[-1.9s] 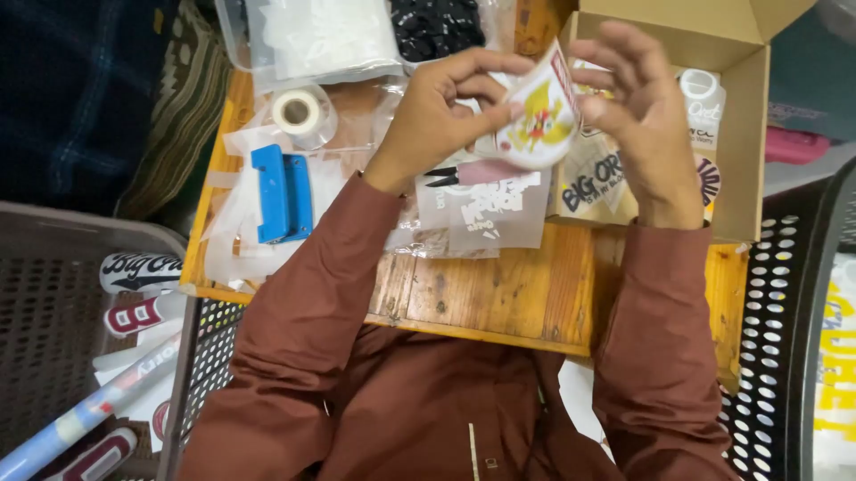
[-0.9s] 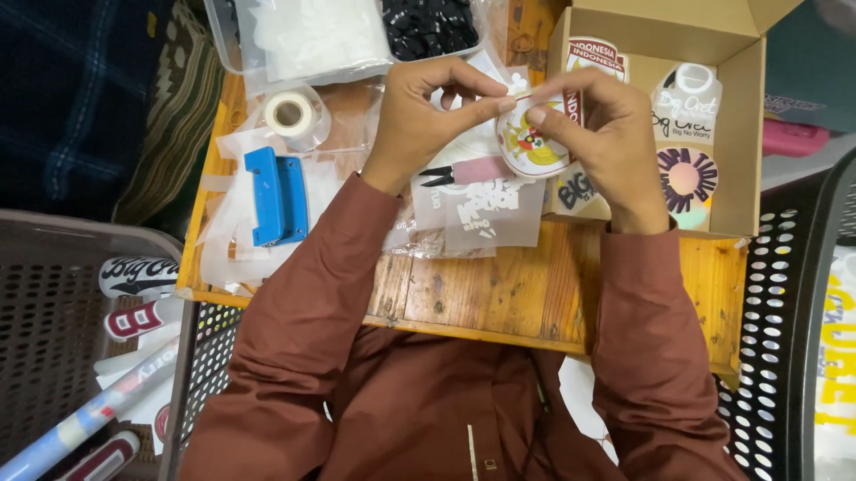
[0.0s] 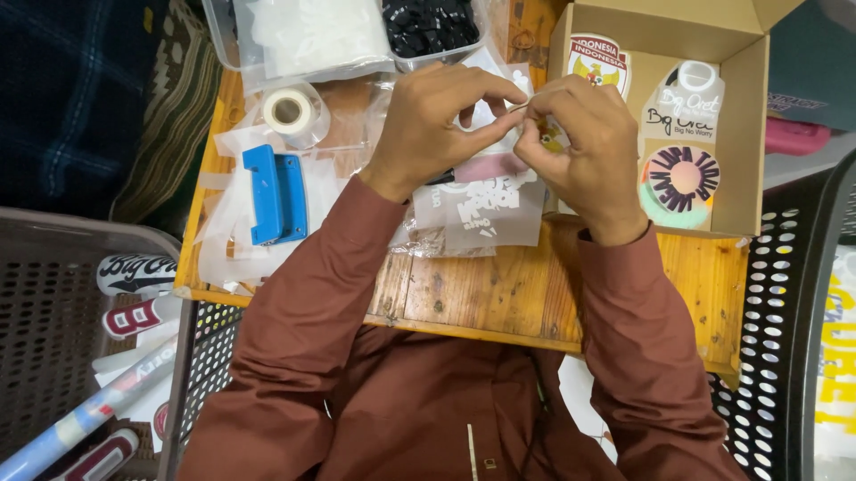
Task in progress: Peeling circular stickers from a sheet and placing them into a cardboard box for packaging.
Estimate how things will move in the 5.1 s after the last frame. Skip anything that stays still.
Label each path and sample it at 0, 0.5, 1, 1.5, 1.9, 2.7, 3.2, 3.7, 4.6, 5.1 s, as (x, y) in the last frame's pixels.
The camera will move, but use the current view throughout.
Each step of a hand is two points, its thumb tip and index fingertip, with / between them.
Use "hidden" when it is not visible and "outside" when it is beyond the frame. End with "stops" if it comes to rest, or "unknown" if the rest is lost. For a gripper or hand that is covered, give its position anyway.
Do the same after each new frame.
trimmed Indonesia shield sticker: (551, 126) (542, 129) (514, 101) (513, 113) (530, 109) (543, 80) (549, 79) (545, 76) stops
left hand: (524, 110)/(521, 104) (533, 119)/(535, 69) (519, 101)/(516, 80) (524, 109)/(522, 93) (518, 99)/(524, 104) (526, 106)/(545, 101) (521, 97)/(540, 71) stops
right hand: (534, 121)/(534, 120) (564, 87)/(554, 119) (557, 77)/(569, 85) (592, 59)/(619, 81) (543, 92)/(589, 40) (538, 89)/(558, 55) (541, 90)/(568, 60) (535, 91)/(558, 83) (537, 91)/(565, 99) (541, 88)/(567, 99)

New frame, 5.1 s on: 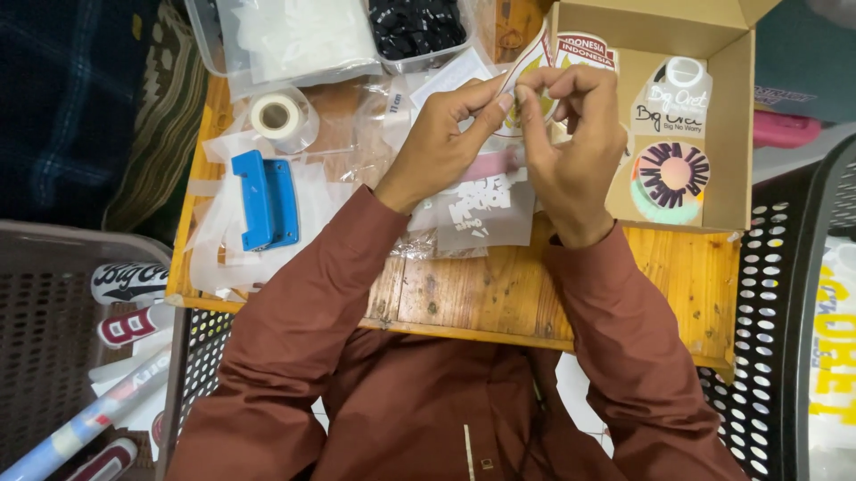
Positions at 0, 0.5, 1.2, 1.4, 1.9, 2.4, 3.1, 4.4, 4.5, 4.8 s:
trimmed Indonesia shield sticker: (526, 75) (529, 77) (524, 102) (522, 100) (522, 117) (517, 128) (523, 114) (515, 137) (515, 136) (517, 129)
left hand: (509, 102)/(529, 73) (511, 103)/(531, 101) (504, 100)/(526, 95) (499, 96)/(523, 86) (507, 106)/(524, 102) (515, 108)/(514, 111) (510, 112)/(506, 108) (504, 101)/(508, 83) (502, 102)/(509, 76) (504, 108)/(509, 73)
right hand: (526, 87)/(552, 98) (535, 80)/(564, 90) (592, 45)/(609, 58) (603, 42)/(608, 61) (536, 90)/(541, 93) (527, 98)/(528, 103) (520, 109)/(527, 98) (539, 91)/(532, 94) (536, 92)/(530, 94) (506, 105)/(500, 108)

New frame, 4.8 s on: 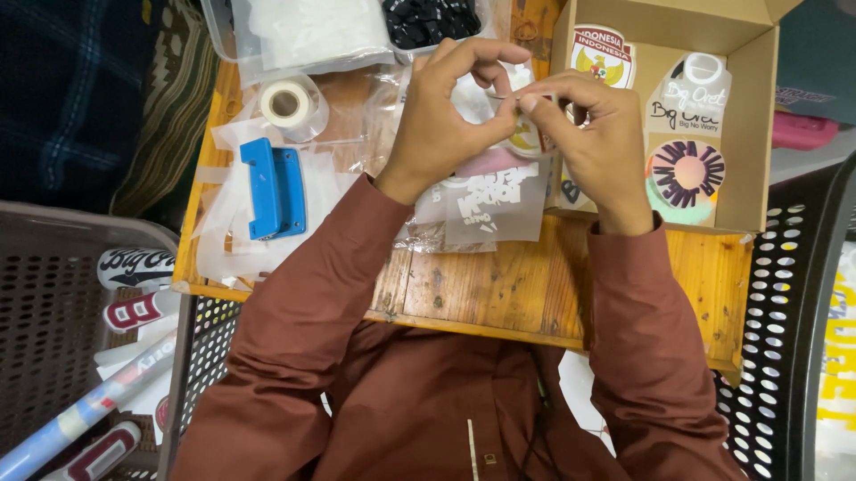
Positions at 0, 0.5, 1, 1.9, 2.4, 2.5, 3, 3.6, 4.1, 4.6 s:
trimmed Indonesia shield sticker: (532, 123) (526, 121) (519, 129) (520, 128) (515, 127) stops
left hand: (520, 101)/(527, 64) (517, 103)/(523, 46) (508, 112)/(530, 42) (491, 102)/(529, 48) (524, 104)/(531, 69) (520, 105)/(523, 79) (505, 115)/(520, 81) (507, 121)/(500, 128) (525, 133)/(500, 129) (514, 117)/(517, 118)
right hand: (522, 98)/(515, 101) (509, 104)/(504, 105) (506, 110)/(501, 110) (523, 96)/(521, 91) (523, 99)/(519, 97) (521, 99)/(520, 97) (517, 103)/(516, 104) (517, 105)/(516, 105) (524, 101)/(524, 97) (533, 94)/(532, 92)

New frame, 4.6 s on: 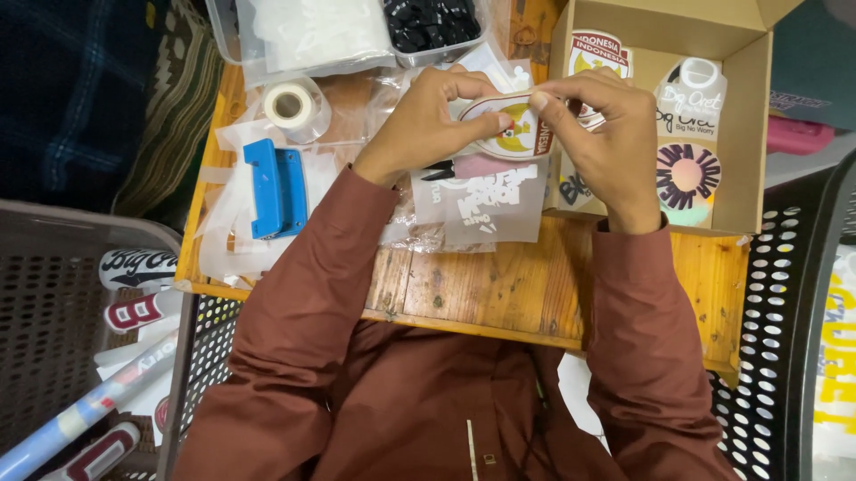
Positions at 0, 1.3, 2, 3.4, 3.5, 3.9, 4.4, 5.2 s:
trimmed Indonesia shield sticker: (511, 126) (512, 132) (512, 133) (509, 135) (512, 131) (511, 134) (513, 139) (513, 146)
left hand: (514, 119)/(516, 119) (527, 122)/(509, 125) (516, 116)/(510, 126) (516, 123)/(500, 110) (519, 114)/(505, 114) (511, 121)/(519, 89) (494, 108)/(523, 65) (510, 125)/(520, 86)
right hand: (532, 96)/(531, 94) (529, 104)/(533, 118) (529, 105)/(533, 109) (526, 110)/(532, 122) (530, 106)/(537, 126) (528, 108)/(540, 129) (518, 112)/(519, 117) (518, 116)/(520, 120)

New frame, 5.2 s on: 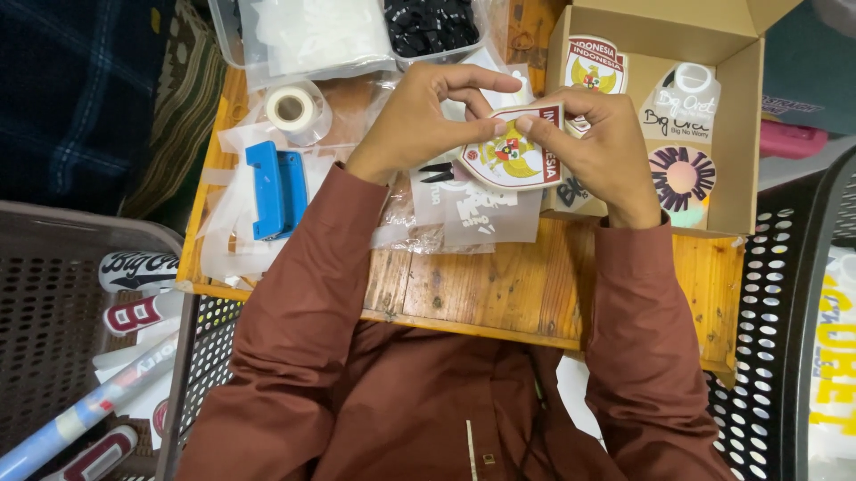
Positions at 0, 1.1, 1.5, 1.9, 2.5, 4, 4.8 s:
trimmed Indonesia shield sticker: (512, 148) (511, 149) (519, 144) (529, 130) (527, 106) (543, 88) (532, 66)
left hand: (509, 127)/(518, 89) (516, 130)/(503, 136) (510, 123)/(504, 134) (521, 124)/(518, 111) (517, 118)/(531, 72) (522, 117)/(531, 66) (505, 87)/(500, 37)
right hand: (517, 119)/(519, 122) (514, 119)/(514, 119) (523, 113)/(524, 123) (536, 104)/(532, 98) (528, 90)/(528, 85) (542, 82)/(534, 84) (542, 79)/(583, 36)

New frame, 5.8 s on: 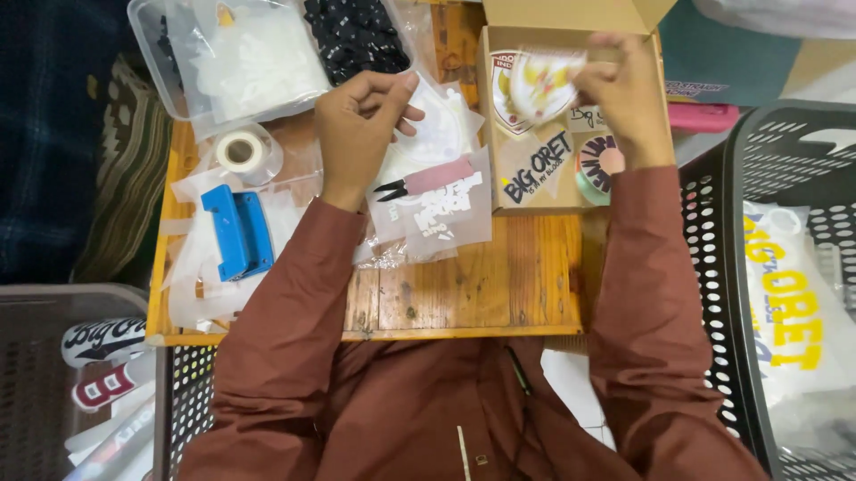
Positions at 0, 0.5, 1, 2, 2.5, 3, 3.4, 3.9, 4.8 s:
trimmed Indonesia shield sticker: (542, 87) (525, 94) (518, 88) (511, 90) (513, 95) (511, 94) (511, 94) hidden hidden
Indonesia shield sticker on translucent sheet: (436, 123) (436, 123) (436, 123) (436, 123) (436, 123) (436, 123) (396, 98) (462, 71) (460, 117)
pink thread snips with black blades: (425, 180) (425, 180) (425, 180) (425, 180) (425, 180) (420, 182) (415, 181) (534, 86) (537, 92)
left hand: (413, 81)/(413, 91) (430, 98)/(426, 108) (433, 103)/(430, 109) (430, 101)/(424, 108) (387, 90)/(388, 73) (394, 137)/(379, 100) (369, 78)/(371, 76) (460, 139)/(469, 129) (428, 105)/(427, 84)
right hand: (575, 78)/(589, 43) (511, 120)/(532, 78) (515, 116)/(532, 89) (530, 97)/(530, 89) (512, 94)/(521, 90) (435, 181)/(440, 173) (430, 199)/(416, 174) (488, 77)/(501, 108) (500, 92)/(504, 106)

